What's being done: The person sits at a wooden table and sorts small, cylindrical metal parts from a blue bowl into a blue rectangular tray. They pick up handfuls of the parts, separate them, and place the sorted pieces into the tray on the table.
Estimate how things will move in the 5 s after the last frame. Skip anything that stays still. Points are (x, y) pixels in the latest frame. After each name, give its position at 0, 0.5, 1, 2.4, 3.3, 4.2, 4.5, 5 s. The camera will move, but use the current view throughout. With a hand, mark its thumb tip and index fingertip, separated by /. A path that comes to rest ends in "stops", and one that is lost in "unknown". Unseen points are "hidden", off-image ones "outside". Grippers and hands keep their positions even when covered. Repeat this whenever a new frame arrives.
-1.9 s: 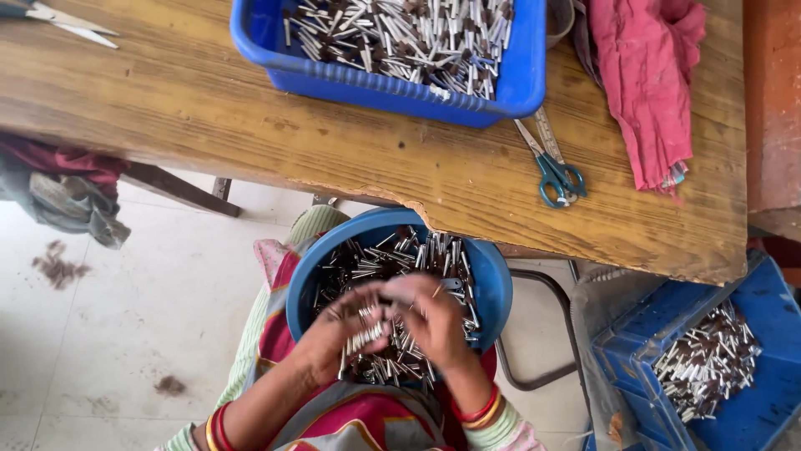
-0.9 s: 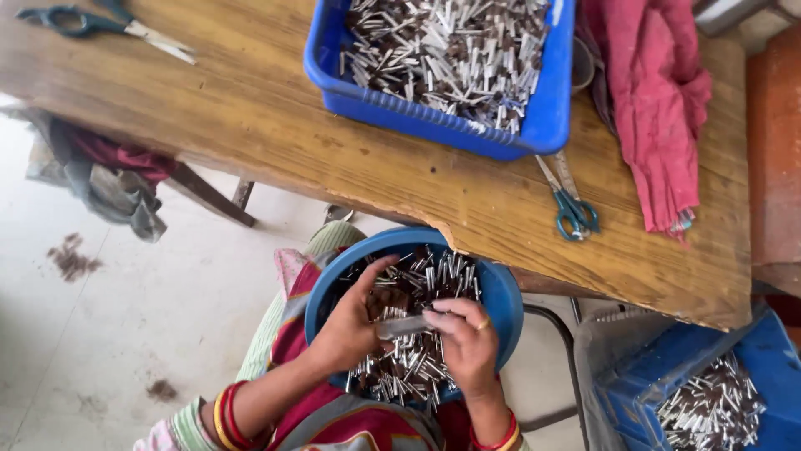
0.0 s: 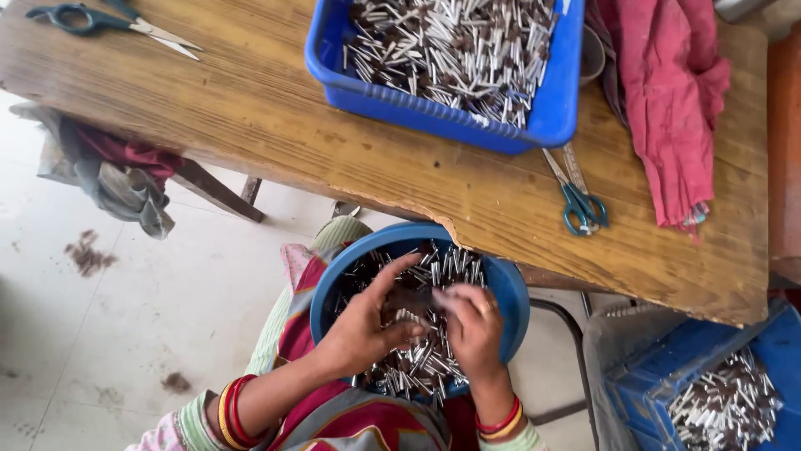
small grey comb: (423, 297) (414, 324) (426, 314) (416, 288) (418, 295) (422, 329) (412, 322) (422, 288)
bunch of small metal-stemmed brushes: (403, 314) (396, 310) (395, 309) (384, 311) (404, 322) (398, 308) (397, 308) (407, 313)
left hand: (419, 334)/(415, 258) (421, 331)/(406, 244) (414, 334)/(403, 247) (392, 293)/(393, 278) (417, 337)/(409, 253) (419, 329)/(406, 249) (421, 327)/(411, 255) (426, 335)/(412, 250)
right hand: (447, 302)/(435, 293) (442, 303)/(435, 297) (445, 304)/(435, 299) (430, 293)/(429, 281) (432, 305)/(429, 296) (439, 309)/(434, 305) (441, 304)/(434, 300) (439, 302)/(435, 296)

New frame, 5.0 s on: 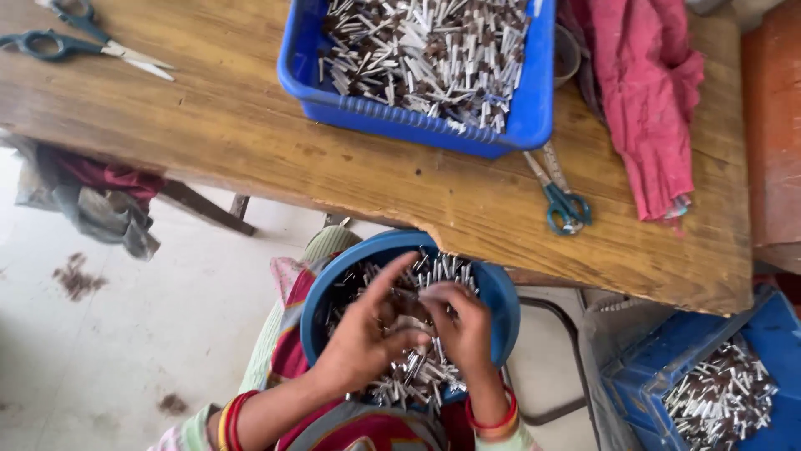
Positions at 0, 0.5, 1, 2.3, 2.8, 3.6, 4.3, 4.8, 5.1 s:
small grey comb: (419, 296) (419, 300) hidden (413, 303) (413, 305) (417, 312) (417, 334) (416, 320) (416, 312)
left hand: (424, 343)/(407, 259) (424, 353)/(422, 282) (419, 333)/(421, 315) (413, 349)/(397, 267) (417, 350)/(400, 264) (419, 349)/(412, 279) (393, 289)/(411, 268) (372, 279)/(408, 279) (426, 328)/(431, 327)
right hand: (438, 310)/(433, 304) (439, 307)/(431, 303) (398, 357)/(401, 305) (432, 320)/(424, 312) (434, 311)/(422, 304) (438, 312)/(429, 306) (416, 333)/(423, 326) (407, 324)/(414, 318) (430, 314)/(430, 316)

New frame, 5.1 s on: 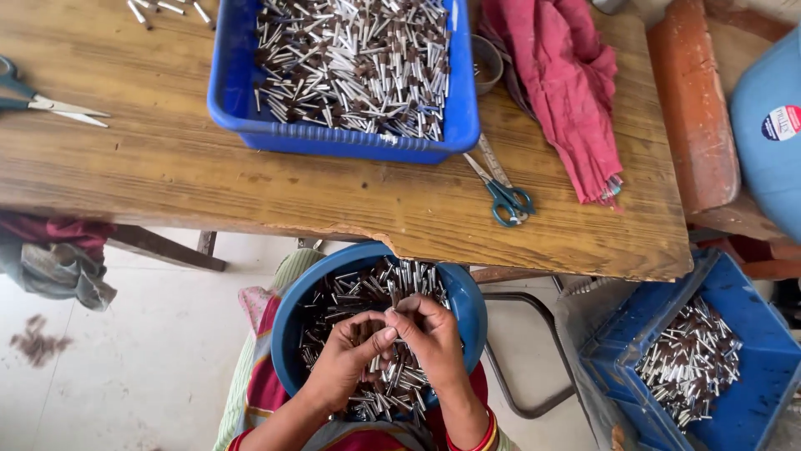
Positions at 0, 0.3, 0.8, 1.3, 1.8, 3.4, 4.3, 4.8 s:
bunch of small metal-stemmed brushes: (374, 341) (373, 345) (372, 343) (370, 339) (359, 346) hidden (368, 320) hidden
single small metal-stemmed brush: (390, 317) (399, 320) (396, 320) (392, 311) (405, 306) hidden hidden hidden
left hand: (391, 331)/(398, 329) (396, 337)/(401, 338) (394, 334)/(399, 334) (390, 329)/(397, 324) (368, 308)/(375, 306) (382, 292)/(398, 254) (364, 333)/(362, 311) (363, 315)/(374, 307)
right hand: (394, 316)/(395, 318) (461, 290)/(434, 295) (444, 313)/(400, 299) (398, 316)/(389, 308) (412, 304)/(403, 296) (403, 299)/(400, 288) (352, 337)/(353, 298) (355, 340)/(345, 310)

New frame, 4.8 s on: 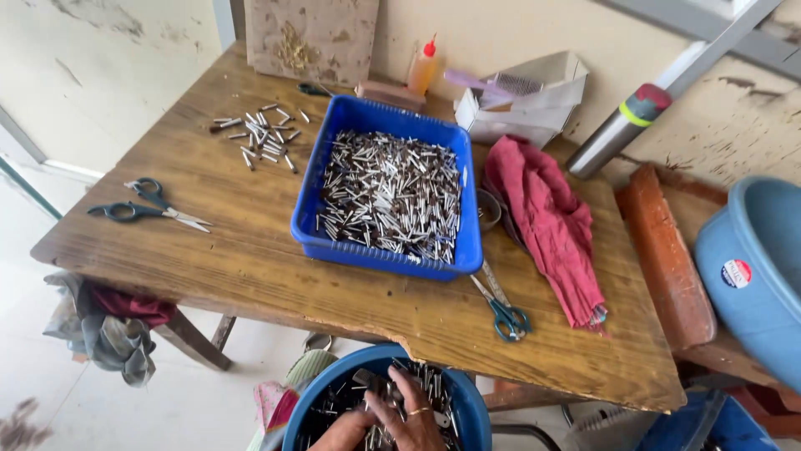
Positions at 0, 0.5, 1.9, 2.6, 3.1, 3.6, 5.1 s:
bunch of small metal-stemmed brushes: hidden hidden (371, 441) (378, 434) outside (412, 416) (370, 427)
left hand: (384, 413)/(394, 407) (388, 437)/(394, 419) (379, 421)/(390, 405) (388, 448)/(371, 375) (381, 450)/(391, 418) outside/(374, 445) (366, 406)/(381, 406)
right hand: (378, 431)/(373, 396) (396, 420)/(398, 393) (370, 438)/(375, 396) (375, 449)/(368, 412) outside/(353, 407) (418, 396)/(420, 416) (398, 411)/(400, 399)

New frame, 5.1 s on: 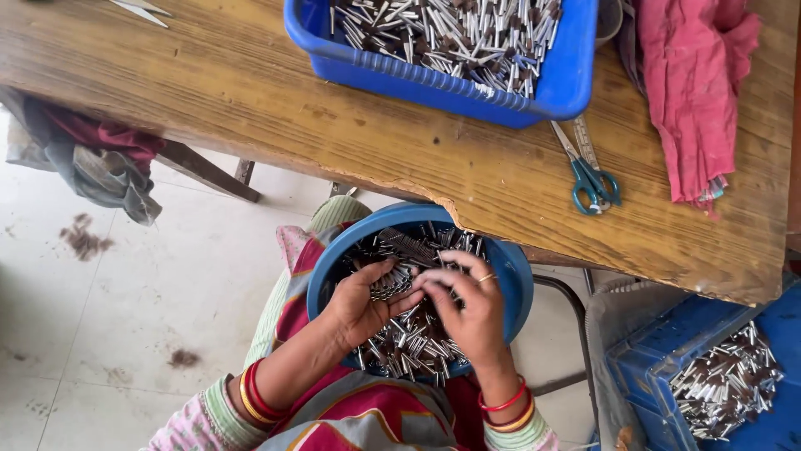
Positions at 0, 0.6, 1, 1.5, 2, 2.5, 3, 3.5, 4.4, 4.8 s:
small grey comb: (411, 248) (416, 259) (416, 259) (434, 250) (419, 276) (415, 287) (419, 297) (418, 290) (416, 277) (393, 301)
bunch of small metal-stemmed brushes: (392, 282) (363, 287) (389, 334) (384, 288) (404, 303) (401, 304) (402, 305) (397, 303) (378, 308) (381, 293)
left hand: (388, 261)/(405, 263) (382, 280)/(381, 264) (397, 325)/(408, 292) (390, 279)/(394, 247) (414, 320)/(408, 239) (414, 320)/(403, 237) (419, 321)/(408, 246) (414, 304)/(413, 284) (387, 294)/(393, 271) (397, 309)/(388, 244)
right hand: (428, 278)/(431, 266) (424, 285)/(426, 257) (375, 337)/(374, 293) (441, 271)/(440, 254) (427, 292)/(422, 281) (424, 288)/(421, 278) (436, 288)/(429, 280) (393, 331)/(397, 277) (419, 284)/(416, 269) (428, 296)/(414, 288)

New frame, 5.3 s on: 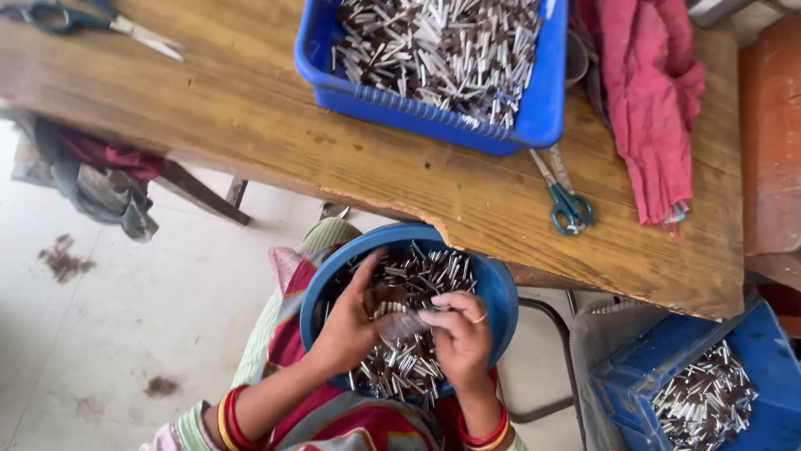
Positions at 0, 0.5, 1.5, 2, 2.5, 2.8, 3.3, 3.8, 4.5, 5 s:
small grey comb: (408, 324) (422, 312) (420, 297) (416, 301) (418, 325) (417, 286) (417, 286) (405, 280) (405, 303) (414, 295)
bunch of small metal-stemmed brushes: (390, 308) (401, 312) (411, 324) (408, 318) (404, 315) (398, 348) (399, 345) (373, 315) (393, 317) (401, 320)
left hand: (410, 329)/(393, 252) (415, 329)/(394, 249) (425, 345)/(423, 264) (423, 334)/(404, 250) (417, 339)/(404, 258) (411, 340)/(418, 320) (407, 335)/(415, 305) (379, 304)/(381, 282) (415, 337)/(398, 252) (417, 335)/(401, 250)
right hand: (431, 307)/(425, 303) (431, 305)/(425, 294) (429, 306)/(427, 294) (432, 301)/(428, 294) (438, 307)/(430, 300) (389, 350)/(391, 303) (375, 369)/(388, 301) (420, 292)/(418, 280) (429, 306)/(422, 300) (433, 303)/(425, 297)

